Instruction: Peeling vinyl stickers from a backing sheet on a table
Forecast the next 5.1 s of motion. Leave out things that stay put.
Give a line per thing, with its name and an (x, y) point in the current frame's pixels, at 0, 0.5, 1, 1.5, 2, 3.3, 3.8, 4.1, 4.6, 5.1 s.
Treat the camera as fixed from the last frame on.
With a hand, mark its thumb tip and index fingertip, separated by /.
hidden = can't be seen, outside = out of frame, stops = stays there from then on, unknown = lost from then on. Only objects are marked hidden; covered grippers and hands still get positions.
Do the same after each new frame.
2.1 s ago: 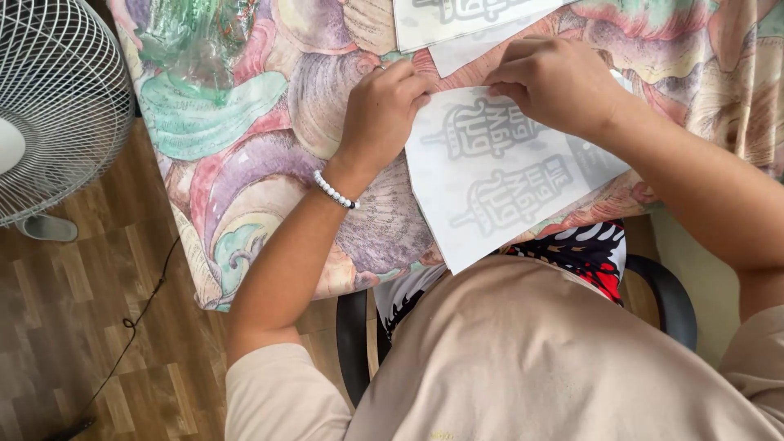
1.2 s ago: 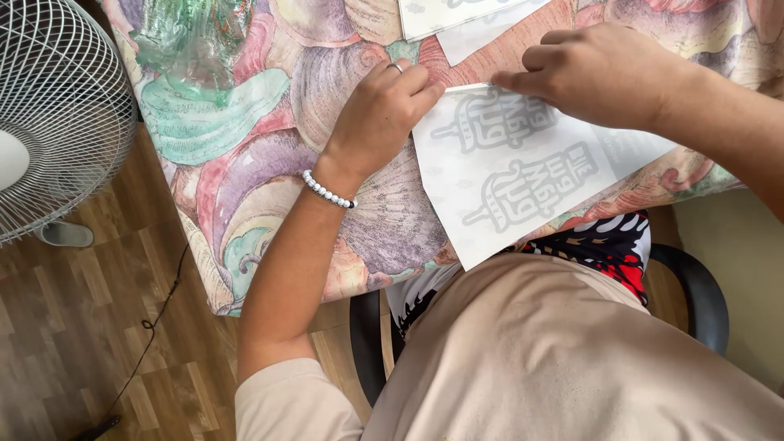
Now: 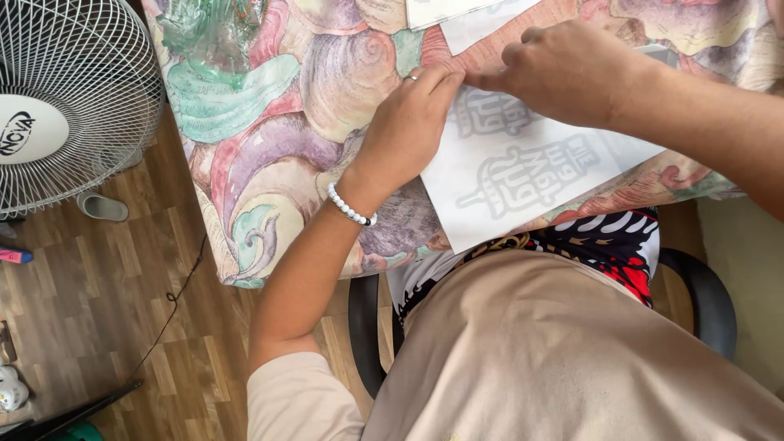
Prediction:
white printed shawarma wrapper: (527, 149) (543, 144) (540, 148) (540, 153) (533, 149) (520, 146) (522, 150) (601, 110) (574, 57) (562, 107)
left hand: (442, 99)/(461, 73) (450, 116)/(465, 75) (445, 113)/(498, 61) (450, 110)/(503, 70) (450, 113)/(500, 72) (439, 114)/(472, 77) (513, 109)/(509, 70) (532, 92)/(518, 92) (485, 119)/(479, 116) (453, 119)/(422, 67)
right hand: (530, 72)/(464, 74) (648, 41)/(598, 55) (646, 49)/(568, 57) (625, 58)/(539, 70) (664, 65)/(621, 71) (574, 78)/(579, 83) (633, 53)/(615, 70) (736, 73)/outside (599, 71)/(604, 63) (537, 66)/(557, 39)

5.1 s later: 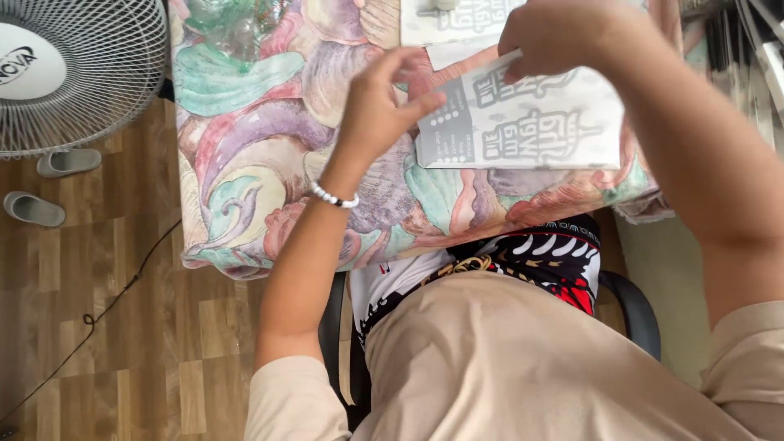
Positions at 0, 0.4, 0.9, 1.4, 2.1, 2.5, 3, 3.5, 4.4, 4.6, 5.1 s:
white printed shawarma wrapper: (524, 116) (492, 124) (527, 119) (527, 121) (527, 124) (522, 124) (525, 129) (517, 124) (515, 129) stops
left hand: (444, 98)/(422, 57) (417, 108)/(422, 105) (444, 166)/(451, 152) (438, 170)/(447, 165) (442, 169)/(444, 165) (440, 168)/(440, 171) (436, 168)/(441, 173) (438, 169)/(446, 167) (439, 180)/(477, 159) (455, 184)/(489, 160) (453, 163)/(479, 161)
right hand: (507, 80)/(521, 65) (480, 103)/(476, 83) (481, 184)/(470, 172) (484, 162)/(471, 161) (490, 170)/(483, 164) (523, 162)/(514, 158) (549, 157)/(541, 157) (520, 144)/(514, 142) (618, 92)/(631, 105) (521, 158)/(518, 155) (577, 150)/(564, 149)

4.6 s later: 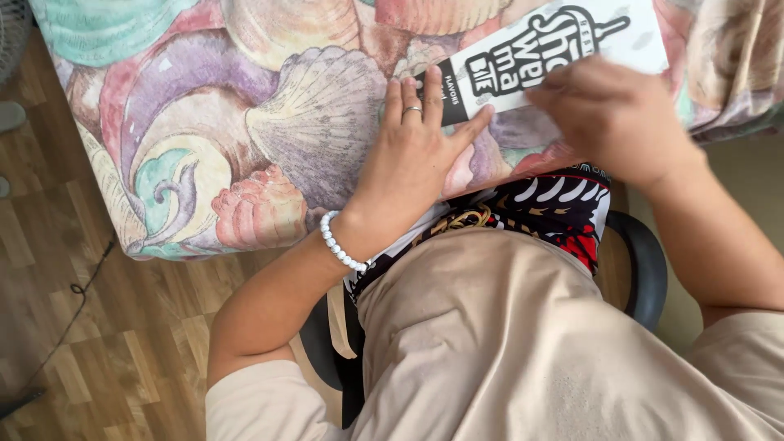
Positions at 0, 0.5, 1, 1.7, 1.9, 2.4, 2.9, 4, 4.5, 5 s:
white printed shawarma wrapper: (533, 59) (526, 64) (533, 66) (514, 64) (506, 65) (519, 60) (529, 59) (558, 50) outside outside
left hand: (450, 142)/(493, 105) (447, 114)/(481, 110) (444, 115)/(482, 109) (453, 116)/(484, 93) (455, 117)/(487, 92) (459, 134)/(527, 89) (442, 114)/(458, 84) (473, 42)/(475, 32) outside outside
right hand: (536, 100)/(532, 97) (611, 84)/(593, 83) (611, 79)/(600, 81) (535, 49)/(511, 30) (517, 36)/(507, 34) (623, 14)/(637, 46) (617, 81)/(599, 84) (581, 35)/(584, 34) outside outside

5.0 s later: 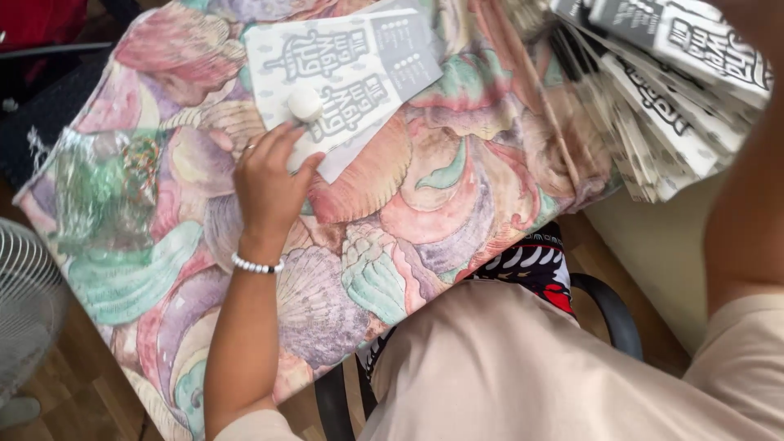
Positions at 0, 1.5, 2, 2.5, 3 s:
white printed shawarma wrapper: (345, 74) (353, 85) (353, 83) (357, 84) (359, 81)
left hand: (322, 156)/(303, 130) (303, 147)/(296, 141) (293, 138)/(274, 148) (294, 145)/(282, 136) (278, 149)/(263, 119)
right hand: (652, 19)/outside (333, 136)/(316, 137) (316, 138)/(322, 130) (318, 134)/(323, 127) (318, 129)/(323, 123)

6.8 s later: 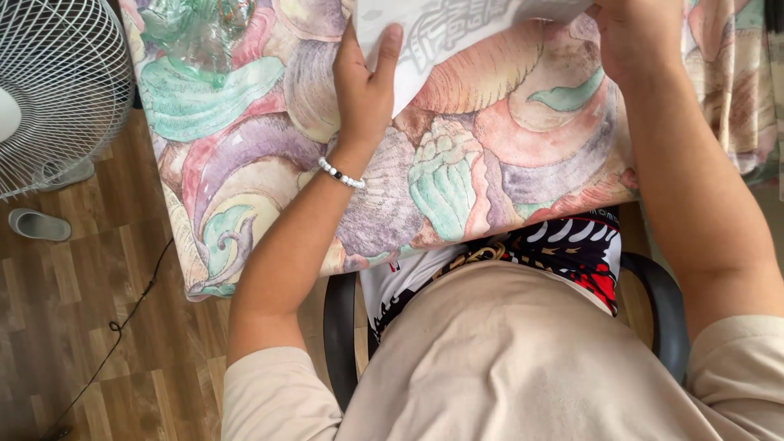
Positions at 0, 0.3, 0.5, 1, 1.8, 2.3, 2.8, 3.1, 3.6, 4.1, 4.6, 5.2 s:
white printed shawarma wrapper: (466, 18) (488, 54) (504, 71) (527, 80) (519, 89) (515, 84) (523, 160) (496, 171) stops
left hand: (394, 29)/(389, 10) (403, 64)/(400, 47) (415, 101)/(417, 94) (426, 111)/(426, 96) (426, 115)/(425, 89) (427, 117)/(432, 99) (434, 203)/(425, 178) (411, 105)/(412, 85) (414, 114)/(418, 102) (420, 111)/(425, 109) (419, 111)/(410, 108) (401, 112)/(401, 124)

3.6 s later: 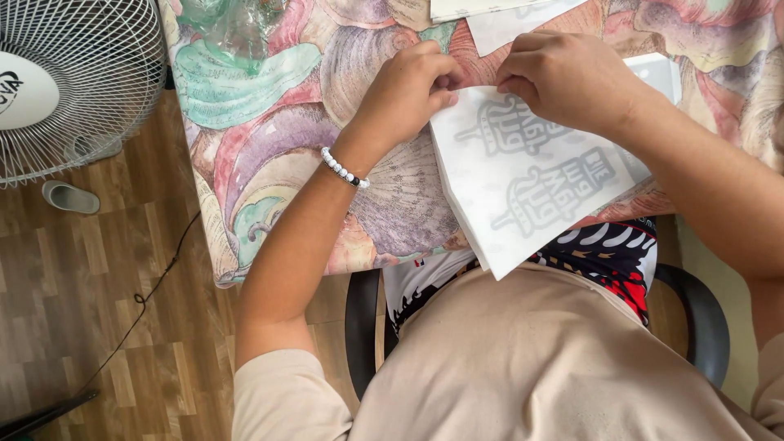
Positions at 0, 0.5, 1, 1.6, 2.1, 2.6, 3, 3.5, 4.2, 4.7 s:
white printed shawarma wrapper: (539, 162) (548, 163) (547, 158) (547, 162) (549, 164) (547, 163) (553, 161) (560, 157) (552, 163) (559, 163)
left hand: (456, 100)/(462, 87) (463, 96)/(469, 95) (461, 96)/(451, 93) (444, 97)/(442, 110) (455, 103)/(447, 114) (415, 72)/(430, 79) (461, 126)/(482, 90) (461, 126)/(485, 88) (469, 127)/(512, 89) (473, 131)/(517, 87)
right hand: (505, 75)/(504, 85) (516, 74)/(514, 88) (521, 79)/(519, 80) (539, 98)/(504, 90) (536, 93)/(480, 94) (536, 88)/(475, 92) (579, 69)/(532, 85) (669, 56)/(638, 79) (632, 82)/(548, 87) (631, 78)/(624, 86)

